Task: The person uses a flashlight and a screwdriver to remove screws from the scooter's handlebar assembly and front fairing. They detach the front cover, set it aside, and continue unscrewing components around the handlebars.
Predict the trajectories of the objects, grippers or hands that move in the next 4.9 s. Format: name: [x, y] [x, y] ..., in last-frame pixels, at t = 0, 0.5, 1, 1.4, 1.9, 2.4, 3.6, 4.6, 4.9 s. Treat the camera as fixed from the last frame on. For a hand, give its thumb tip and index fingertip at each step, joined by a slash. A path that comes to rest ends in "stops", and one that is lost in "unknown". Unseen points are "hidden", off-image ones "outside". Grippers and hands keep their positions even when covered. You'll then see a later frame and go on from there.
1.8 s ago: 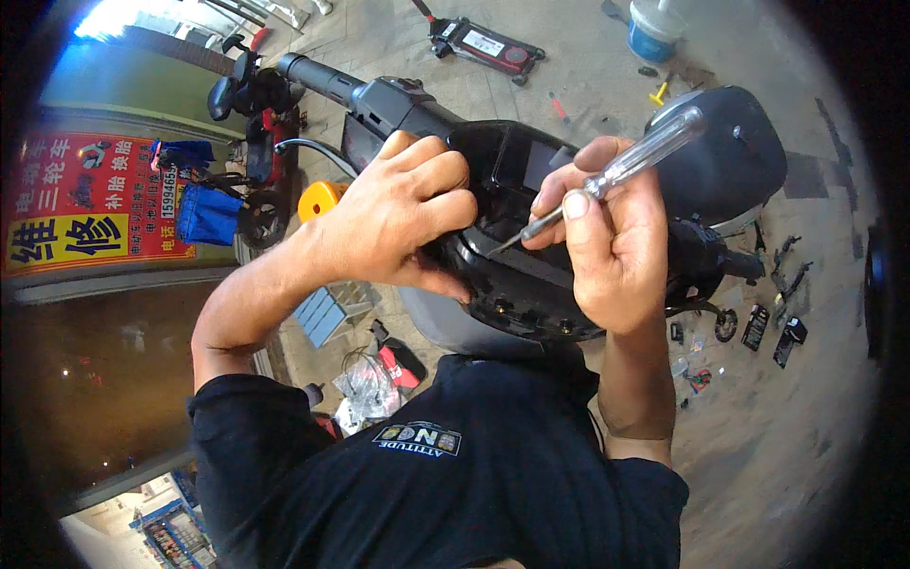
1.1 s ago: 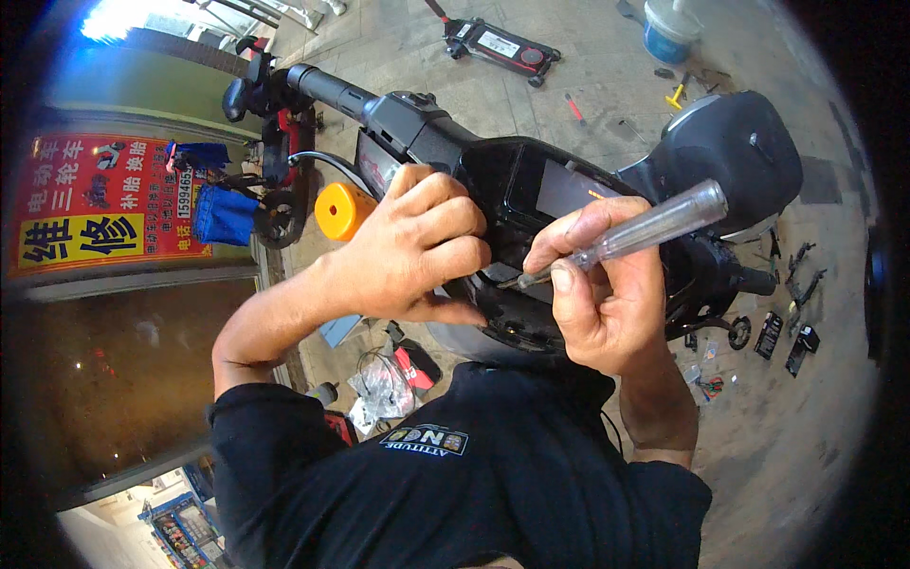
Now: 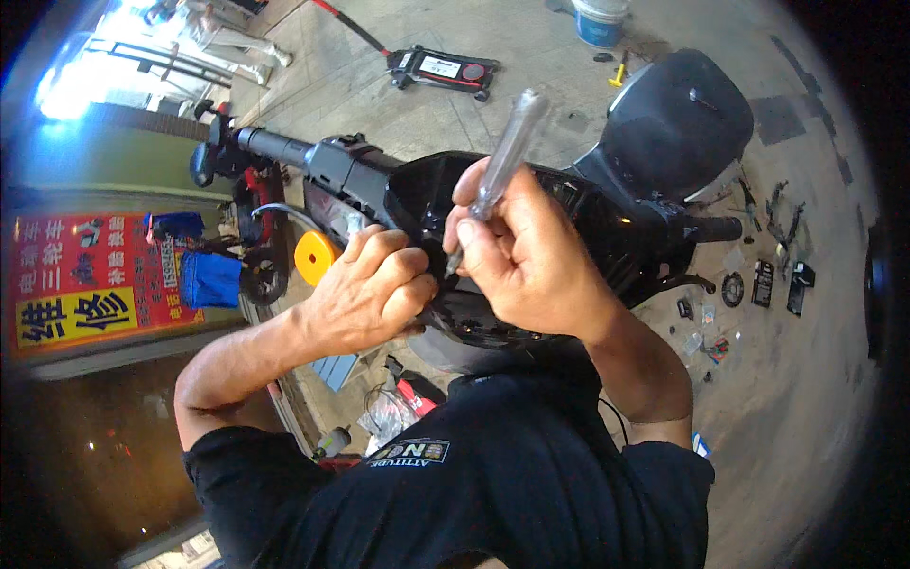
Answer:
clear-handled screwdriver: [491, 188] [515, 189] [521, 195] [534, 208] [536, 214] [509, 221] [481, 224] [553, 205] [563, 195]
black plastic handlebar cover: [469, 320] [480, 322] [482, 321] [484, 317] [486, 313] [457, 323] [429, 334] [470, 322] [473, 317]
left hand: [414, 312]/[432, 282] [426, 321]/[450, 278] [428, 335]/[458, 282] [445, 349]/[447, 289] [485, 351]/[457, 289] [481, 326]/[448, 288] [415, 295]/[427, 288] [426, 286]/[428, 284] [426, 282]/[428, 278]
right hand: [467, 227]/[460, 190] [483, 222]/[473, 182] [491, 231]/[493, 156] [497, 247]/[499, 177] [493, 255]/[501, 199] [470, 271]/[471, 223] [444, 284]/[441, 230] [496, 258]/[507, 190] [502, 247]/[516, 194]

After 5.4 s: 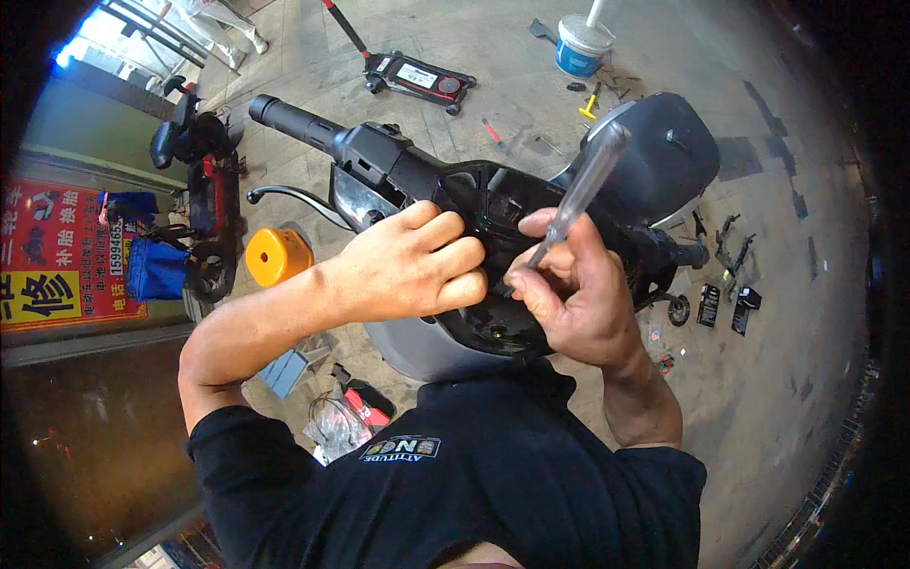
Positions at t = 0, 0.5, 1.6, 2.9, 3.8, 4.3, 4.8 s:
clear-handled screwdriver: [564, 218] [669, 235] [641, 326] [577, 410] [628, 453] [577, 470] [424, 545]
black plastic handlebar cover: [486, 327] [506, 353] [528, 355] [381, 445] outside [502, 557] outside
left hand: [450, 287]/[455, 282] [451, 323]/[466, 318] [386, 288]/[378, 242] [259, 434]/[262, 389] [441, 530]/[401, 509] [457, 513]/[457, 505] [442, 561]/[443, 546]
right hand: [514, 276]/[525, 220] [628, 264]/[621, 222] [617, 322]/[601, 314] [547, 403]/[527, 391] [609, 463]/[595, 464] [560, 492]/[552, 486] [434, 554]/[431, 545]

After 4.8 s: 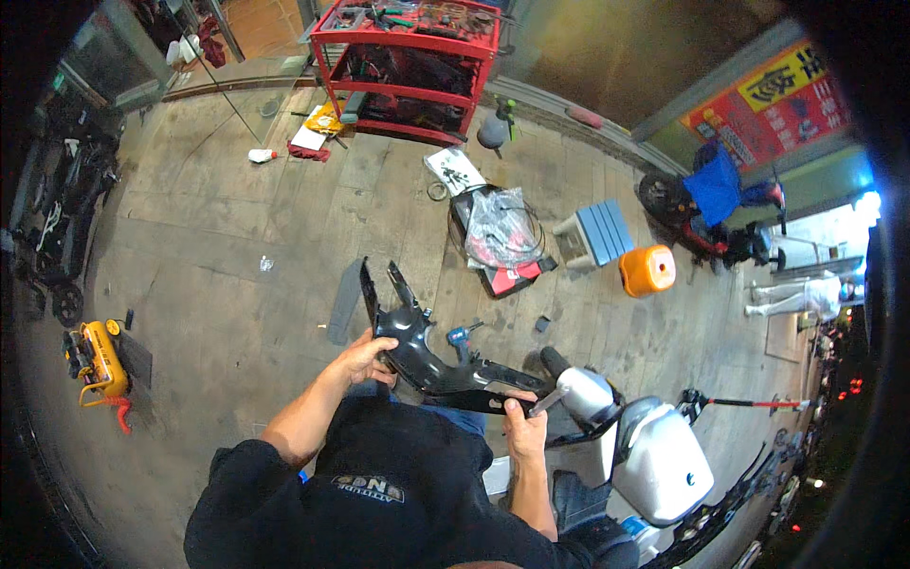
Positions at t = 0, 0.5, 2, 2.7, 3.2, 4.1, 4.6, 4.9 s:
clear-handled screwdriver: [542, 405] [501, 240] [389, 327] [351, 329] [370, 457] outside outside outside
black plastic handlebar cover: [434, 367] [401, 193] [401, 135] [416, 108] hidden hidden hidden hidden
left hand: [395, 342]/[389, 330] [378, 224]/[366, 236] [367, 101]/[371, 110] [424, 181]/[416, 184] [454, 287]/[448, 280] [586, 520]/[581, 519] [672, 522]/[672, 514] [666, 532]/[670, 526]
right hand: [507, 402]/[508, 394] [478, 241]/[476, 240] [382, 319]/[375, 324] [339, 319]/[331, 320] [362, 446]/[354, 444] outside outside outside

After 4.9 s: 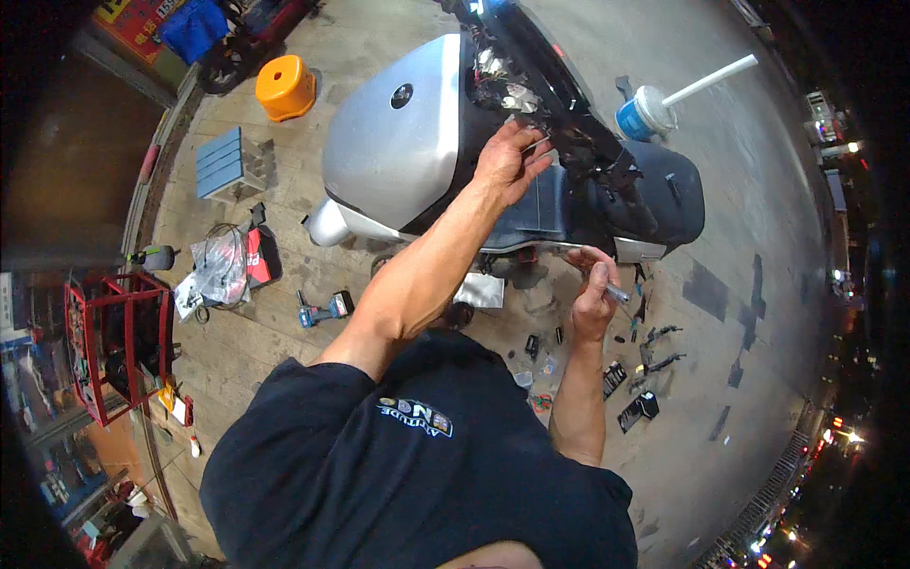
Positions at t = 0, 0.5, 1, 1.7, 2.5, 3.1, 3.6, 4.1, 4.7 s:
clear-handled screwdriver: [603, 284] [606, 261] [627, 241] [590, 218] [509, 181] [533, 197] [538, 263] [488, 257] hidden
left hand: [534, 131]/[530, 119] [539, 126]/[542, 127] [527, 112]/[540, 110] [479, 103]/[482, 91] [480, 110]/[485, 105] [485, 112]/[478, 100] [474, 103]/[462, 86] [410, 108]/[403, 100] [290, 94]/[286, 81]
right hand: [600, 263]/[582, 250] [611, 234]/[595, 224] [615, 228]/[621, 215] [568, 211]/[566, 199] [495, 177]/[503, 150] [517, 182]/[511, 172] [532, 251]/[520, 244] [484, 251]/[485, 248] [465, 353]/[468, 347]

